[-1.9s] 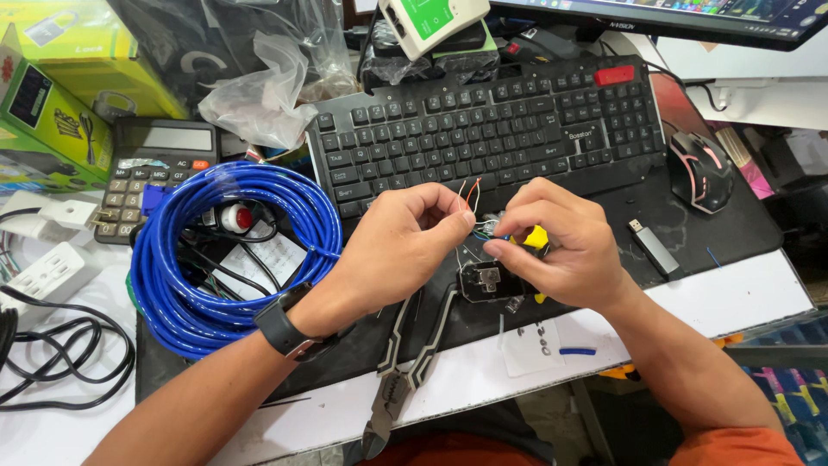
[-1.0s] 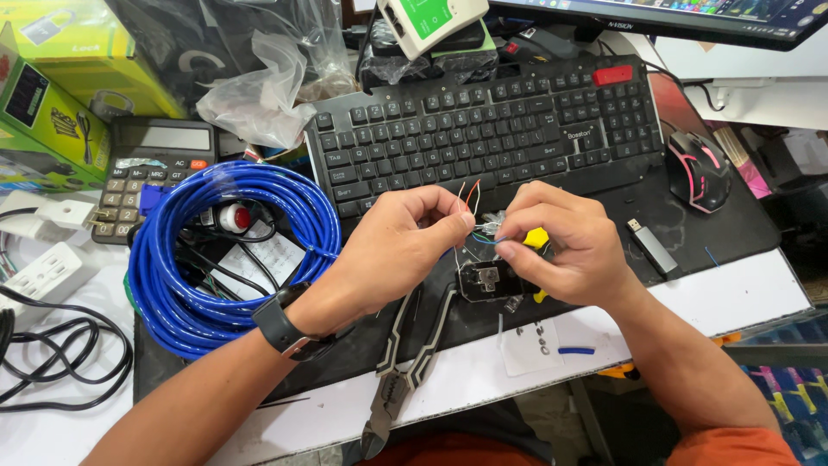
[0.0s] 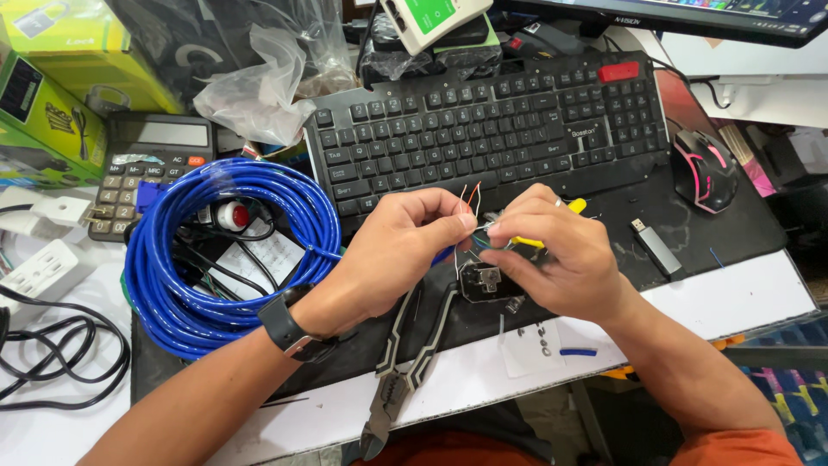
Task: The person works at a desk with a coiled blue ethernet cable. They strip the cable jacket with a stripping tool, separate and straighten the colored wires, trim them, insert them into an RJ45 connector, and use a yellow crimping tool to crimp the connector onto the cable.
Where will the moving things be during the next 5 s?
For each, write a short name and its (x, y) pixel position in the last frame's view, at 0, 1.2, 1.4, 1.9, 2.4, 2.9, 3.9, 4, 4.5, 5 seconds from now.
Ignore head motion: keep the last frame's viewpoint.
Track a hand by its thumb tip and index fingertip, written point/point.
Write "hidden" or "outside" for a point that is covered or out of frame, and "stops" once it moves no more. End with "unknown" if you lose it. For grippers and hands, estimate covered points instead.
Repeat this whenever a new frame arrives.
left hand: (468, 220)/(471, 235) (489, 244)/(479, 245) (488, 245)/(478, 243) (485, 239)/(476, 246) (476, 230)/(472, 243) (486, 239)/(475, 245) (462, 212)/(464, 223) (460, 210)/(462, 223) (466, 217)/(467, 227) (458, 209)/(460, 221)
right hand: (481, 258)/(497, 232) (511, 235)/(552, 231) (515, 226)/(544, 209) (497, 273)/(510, 273) (539, 218)/(537, 243) (507, 225)/(509, 255) (485, 241)/(485, 236) (485, 241)/(485, 236) (496, 224)/(500, 219) (464, 262)/(460, 253)

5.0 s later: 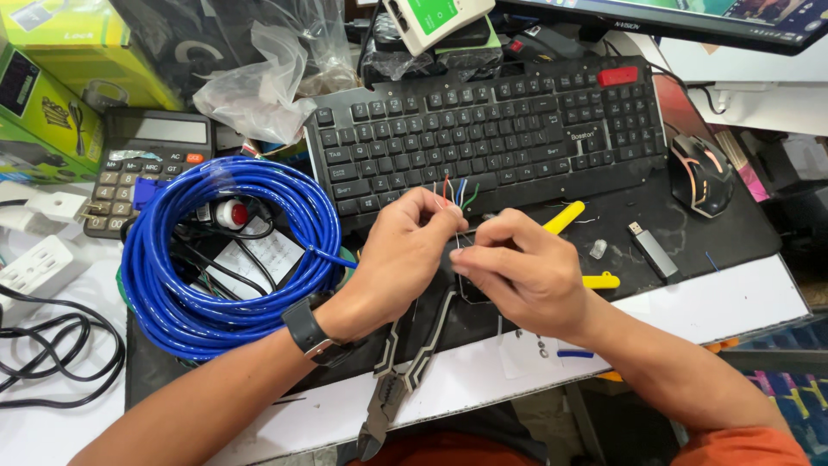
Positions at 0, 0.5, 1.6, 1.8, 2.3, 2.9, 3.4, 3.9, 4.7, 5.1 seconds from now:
left hand: (457, 210)/(459, 222) (456, 210)/(459, 221) (469, 236)/(466, 237) (468, 232)/(462, 231) (467, 231)/(460, 234) (469, 235)/(468, 242) (459, 218)/(458, 228) (473, 244)/(459, 239) stops
right hand: (463, 264)/(459, 255) (489, 218)/(492, 220) (481, 241)/(490, 249) (495, 232)/(497, 250) (505, 230)/(502, 257) (495, 241)/(505, 262) (503, 260)/(472, 211) (478, 230)/(478, 237) (512, 204)/(498, 188) (482, 233)/(483, 234)

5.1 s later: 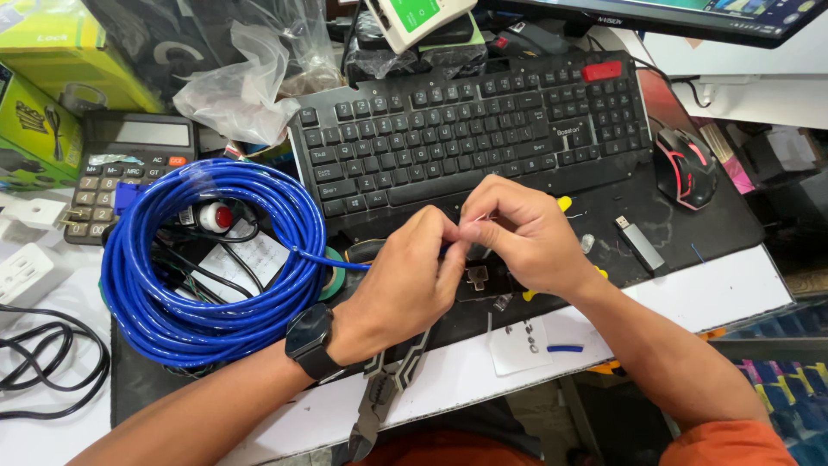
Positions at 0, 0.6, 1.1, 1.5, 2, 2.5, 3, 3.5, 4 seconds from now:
coiled blue ethernet cable: (307, 255) (308, 252) (306, 249) (298, 250) (295, 251) (294, 256) (293, 246) (295, 240) (295, 237)
left hand: (463, 246)/(452, 236) (461, 228)/(450, 230) (455, 229)/(445, 227) (405, 163)/(411, 170) (401, 161)/(399, 169) (422, 211)/(413, 221) (427, 222)/(424, 225) (436, 199)/(427, 208) (434, 195)/(426, 202)
right hand: (468, 229)/(469, 231) (471, 232)/(447, 203) (461, 232)/(463, 219) (408, 160)/(412, 165) (397, 137)/(404, 150) (428, 176)/(434, 192) (434, 196)/(439, 206) (433, 183)/(446, 195) (445, 157)/(445, 174)

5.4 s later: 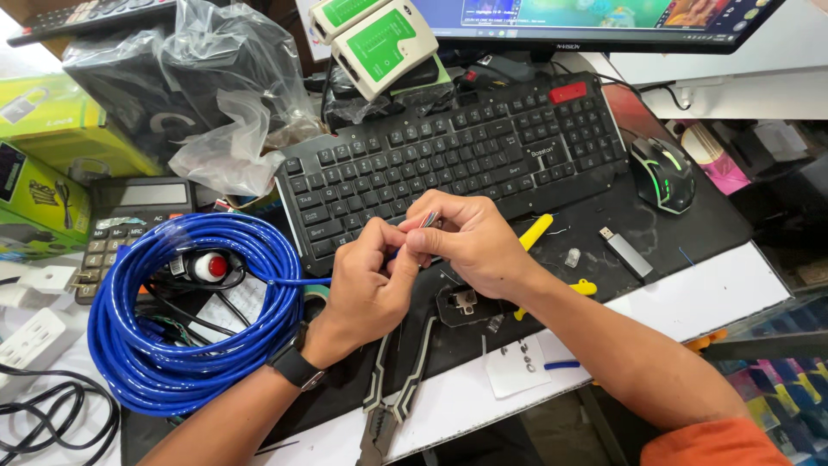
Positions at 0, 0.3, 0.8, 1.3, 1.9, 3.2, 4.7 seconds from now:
right hand: (413, 236)/(408, 231) (412, 226)/(420, 228) (413, 220)/(423, 235) (419, 223)/(426, 239) (438, 227)/(418, 242) (432, 255)/(415, 244) (435, 254)/(418, 245)

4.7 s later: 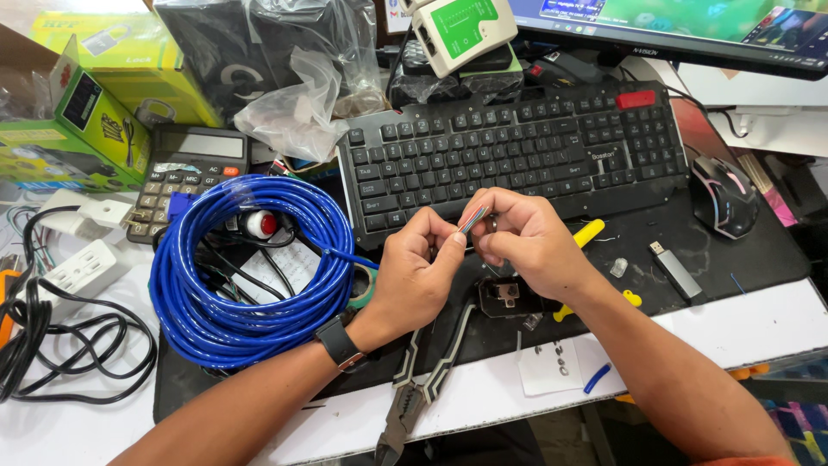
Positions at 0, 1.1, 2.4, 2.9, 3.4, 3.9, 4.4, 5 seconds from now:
yellow-handled crimping tool: (540, 291) (548, 297) (487, 228) (482, 228) (480, 233) (480, 235) (482, 239) (595, 221)
right hand: (487, 244)/(472, 232) (581, 329)/(545, 251) (495, 273)/(479, 259) (483, 272)/(476, 253) (480, 269)/(471, 252) (478, 261)/(477, 250) (481, 266)/(476, 255) (578, 278)/(572, 197)

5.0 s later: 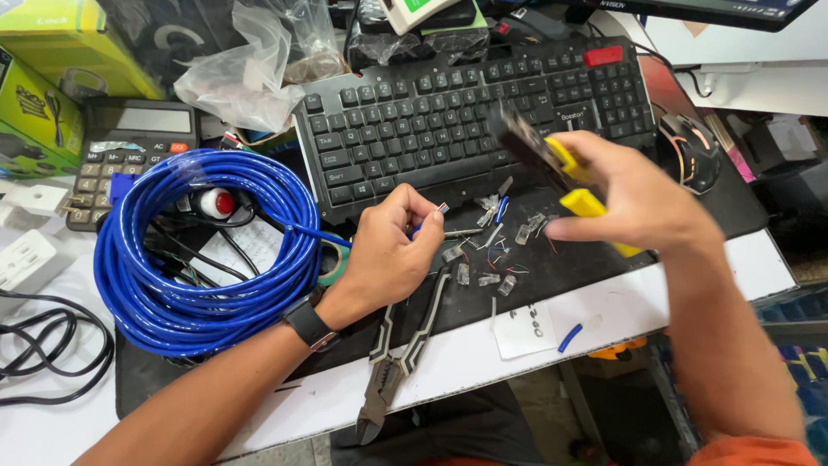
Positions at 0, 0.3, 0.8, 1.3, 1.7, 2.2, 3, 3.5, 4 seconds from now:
yellow-handled crimping tool: (564, 175) (568, 216) (538, 230) (530, 216) stops
clear RJ45 connector: (507, 285) (507, 285) (507, 285) (491, 226) (477, 175) (452, 197) (451, 201) (452, 207) (452, 216)
left hand: (440, 216)/(431, 222) (441, 216)/(432, 222) (442, 218)/(433, 223) (440, 213)/(433, 218) (437, 212)/(430, 217) (438, 213)/(431, 218) (443, 217)/(434, 220) (443, 218)/(438, 221) (445, 224)/(430, 192)
right hand: (549, 234)/(541, 153) (576, 265)/(568, 181) (525, 259)/(522, 207) (492, 285)/(481, 272) (480, 186)/(474, 173) (466, 196)/(456, 187) (467, 198)/(455, 188) (469, 202)/(452, 196) (469, 206)/(453, 203)

